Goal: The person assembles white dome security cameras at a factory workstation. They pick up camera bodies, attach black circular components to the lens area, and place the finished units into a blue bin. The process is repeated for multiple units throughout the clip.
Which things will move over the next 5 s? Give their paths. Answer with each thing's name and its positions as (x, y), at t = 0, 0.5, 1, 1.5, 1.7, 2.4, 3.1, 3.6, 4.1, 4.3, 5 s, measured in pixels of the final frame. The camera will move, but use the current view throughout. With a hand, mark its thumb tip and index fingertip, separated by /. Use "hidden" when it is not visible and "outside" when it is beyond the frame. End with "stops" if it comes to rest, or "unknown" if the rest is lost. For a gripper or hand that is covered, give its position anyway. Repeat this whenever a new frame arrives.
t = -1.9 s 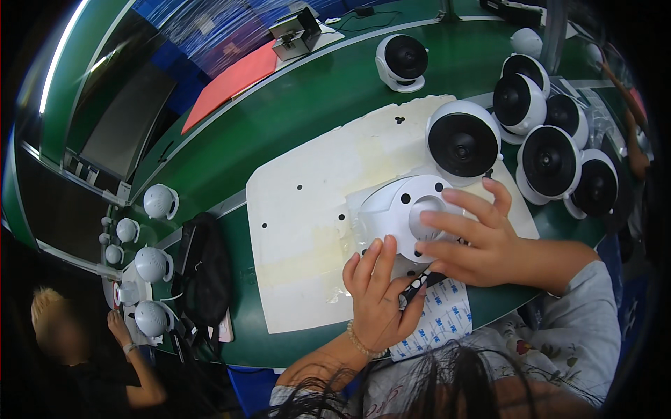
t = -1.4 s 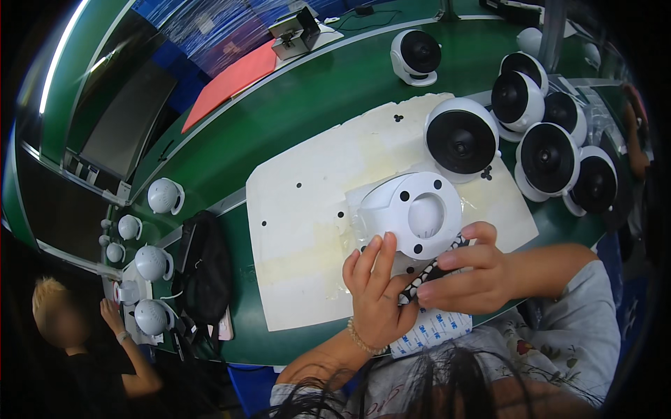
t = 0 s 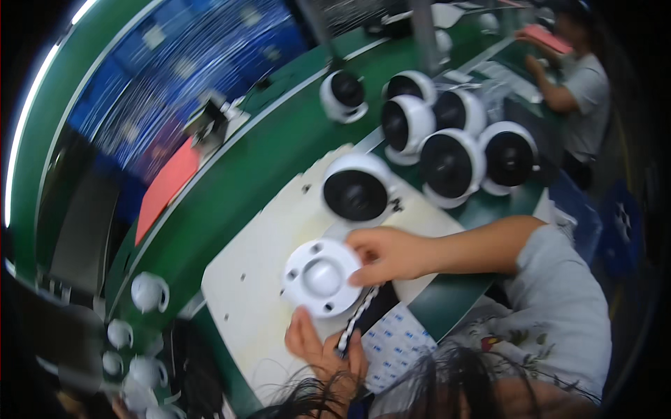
white dome camera: (323, 275) (249, 162) (266, 162) stops
white dome camera: (356, 189) (356, 189) (356, 189) (347, 193) (327, 184) (296, 272) (309, 278) stops
black adhesive pad sheet: (364, 312) (384, 318) (388, 309) (385, 318) (389, 307) (387, 306) (332, 329) (338, 330) (336, 324) (336, 327) (338, 330)
left hand: (353, 337)/(340, 332) (376, 338)/(372, 326) (383, 333)/(376, 316) (373, 344)/(376, 326) (370, 332)/(367, 317) (371, 305)/(361, 291) (329, 342)/(318, 339) (341, 345)/(323, 342) (335, 339)/(324, 338) (335, 340)/(324, 338) (335, 341)/(330, 333)
right hand: (347, 288)/(342, 268) (249, 208)/(250, 206) (274, 260)/(269, 257) (381, 239)/(368, 227) (360, 221)/(349, 217) (296, 264)/(281, 246) (357, 314)/(331, 296) (367, 303)/(350, 294) (367, 291)/(356, 283) (367, 297)/(354, 290) (364, 301)/(356, 293)

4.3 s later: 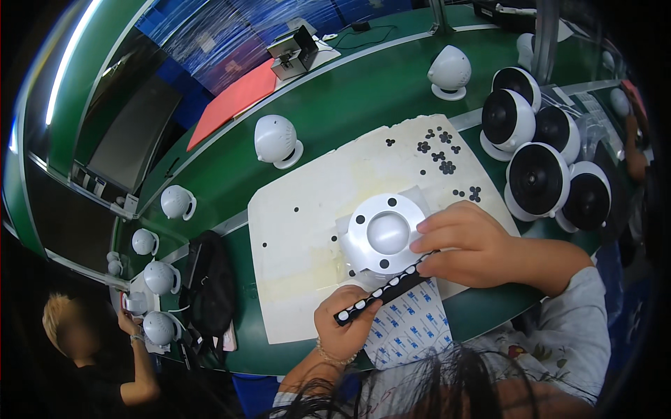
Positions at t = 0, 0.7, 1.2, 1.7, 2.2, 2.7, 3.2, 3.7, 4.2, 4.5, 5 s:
white dome camera: (386, 233) (386, 233) (386, 233) (386, 233) (386, 233) (385, 235) (379, 248) (358, 258) (363, 254) (360, 261) (345, 268)
white dome camera: (277, 140) (277, 140) (277, 140) (277, 140) (277, 140) (277, 140) (376, 90) (279, 170) (256, 228) stops
black adhesive pad sheet: (387, 291) (386, 295) (391, 295) (388, 288) (390, 289) (404, 286) (409, 291) (406, 295) (404, 295) (398, 303) (381, 312)
left hand: (376, 302)/(367, 296) (377, 304)/(373, 293) (383, 306)/(373, 301) (379, 308)/(365, 295) (381, 306)/(370, 298) (385, 301)/(377, 294) (391, 310)/(392, 302) (388, 314)/(387, 300) (384, 315)/(383, 305) (378, 316)/(379, 308) (363, 321)/(366, 313)
right hand: (431, 274)/(426, 263) (425, 277)/(424, 266) (432, 280)/(428, 268) (449, 251)/(440, 239) (441, 266)/(425, 227) (433, 211)/(427, 156) (363, 86)/(407, 55) (290, 161)/(293, 118) (345, 176)/(336, 122) (427, 258)/(400, 216) (409, 276)/(376, 250)

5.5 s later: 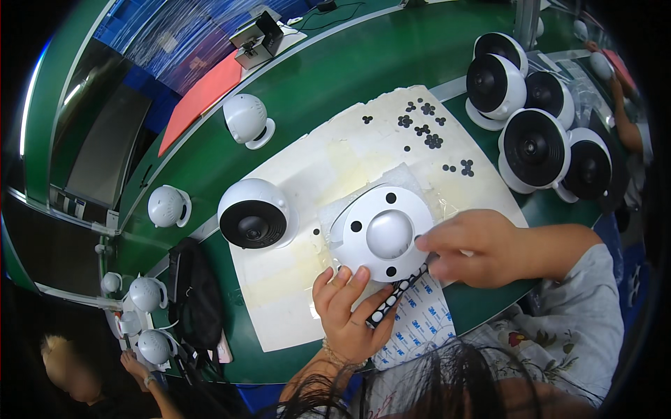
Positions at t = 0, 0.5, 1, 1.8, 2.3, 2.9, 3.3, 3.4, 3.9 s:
white dome camera: (384, 231) (374, 247) (322, 287) (368, 45) (302, 52) stops
white dome camera: (246, 119) (246, 119) (246, 119) (246, 119) (246, 119) (287, 61) (316, 50) (320, 50) (240, 135)
left hand: (388, 303)/(388, 290) (385, 300)/(383, 291) (376, 307)/(372, 299) (384, 313)/(377, 303) (382, 315)/(374, 304) (381, 318)/(375, 305) (384, 324)/(378, 308) stops
right hand: (444, 269)/(416, 264) (416, 233)/(410, 163) (398, 231)/(392, 229) (379, 86)/(380, 87) (281, 159)/(271, 149) (316, 81)/(297, 56) (332, 71)/(314, 41) (339, 66)/(308, 42) (297, 84)/(286, 20)

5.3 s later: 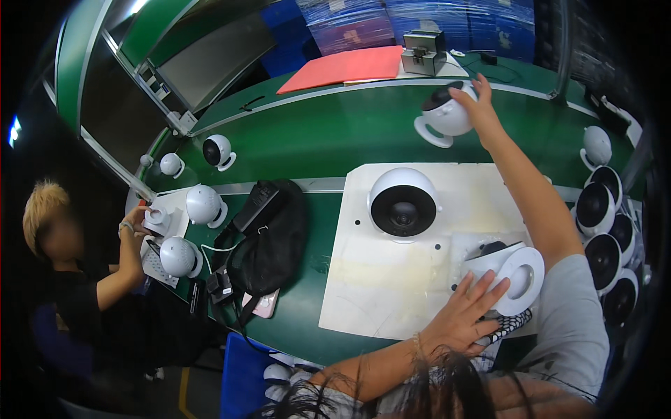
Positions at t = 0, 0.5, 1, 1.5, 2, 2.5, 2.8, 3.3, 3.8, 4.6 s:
white dome camera: (506, 277) (502, 279) (499, 286) (526, 279) (544, 273) (533, 267) (503, 273) stops
white dome camera: (448, 111) (364, 174) (356, 180) stops
left hand: (484, 338)/(493, 325) (484, 336)/(491, 324) (484, 334)/(491, 322) (482, 328)/(490, 318) (470, 338)/(486, 325) (475, 330)/(487, 316) (473, 327)/(481, 316) (473, 324)/(479, 315) (478, 326)/(485, 314) (487, 325)/(492, 312)
right hand: (445, 96)/(475, 78) (363, 168)/(369, 123) (513, 195)/(519, 126) (538, 251)/(553, 201) (543, 262)/(547, 207) (534, 257)/(543, 212) (537, 256)/(550, 219) (537, 255)/(547, 209) (539, 260)/(544, 240) (519, 256)/(515, 253)

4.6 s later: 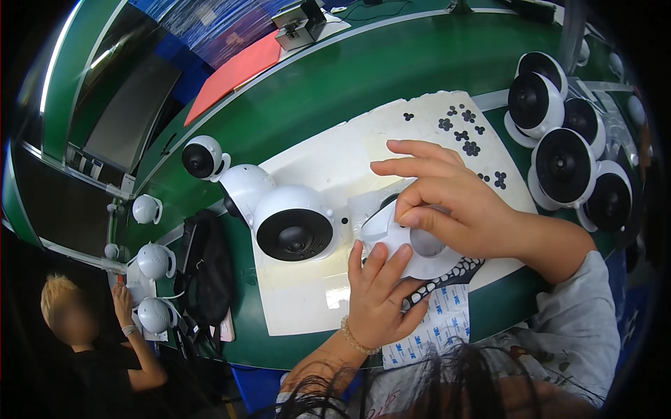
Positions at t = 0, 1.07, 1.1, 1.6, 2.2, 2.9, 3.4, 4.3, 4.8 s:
white dome camera: (411, 236) (420, 230) (421, 230) (421, 228) (423, 227) (418, 222) (422, 226) (427, 223) (402, 104)
black adhesive pad sheet: (445, 281) (417, 294) (417, 295) (435, 286) (419, 294) (437, 279) (439, 277) (447, 270) (448, 282)
right hand: (410, 218)/(407, 214) (449, 294)/(438, 278) (450, 295)/(440, 279) (454, 291)/(452, 281) (442, 301)/(427, 293) (443, 263)/(430, 235) (467, 260)/(463, 243) (472, 231)/(462, 208) (434, 89)/(432, 92)

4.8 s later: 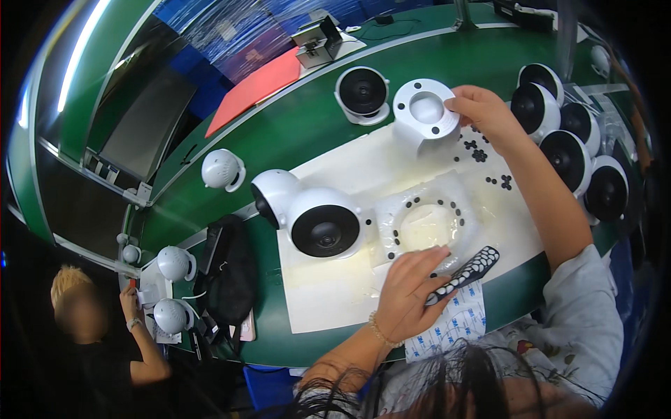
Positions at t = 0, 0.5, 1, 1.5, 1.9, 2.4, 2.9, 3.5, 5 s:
white dome camera: (325, 223) (325, 223) (355, 200) (433, 230) (435, 224) stops
white dome camera: (426, 115) (431, 77) stops
black adhesive pad sheet: (464, 274) (464, 279) (465, 283) (471, 284) (450, 281) (429, 278) (434, 272) (432, 265) (434, 265)
left hand: (448, 291)/(449, 275) (447, 304)/(459, 278) (446, 306)/(459, 283) (449, 308)/(463, 288) (424, 289)/(423, 279) (422, 289)/(417, 283) (416, 282)/(412, 283) (415, 277)/(407, 285) (415, 270)/(409, 282)
right hand: (448, 104)/(446, 107) (401, 136)/(400, 134) (356, 156)/(352, 164) (473, 231)/(472, 225) (463, 197)/(457, 190) (476, 264)/(467, 249) (481, 256)/(476, 243) (473, 255)/(469, 221) (471, 254)/(464, 227)

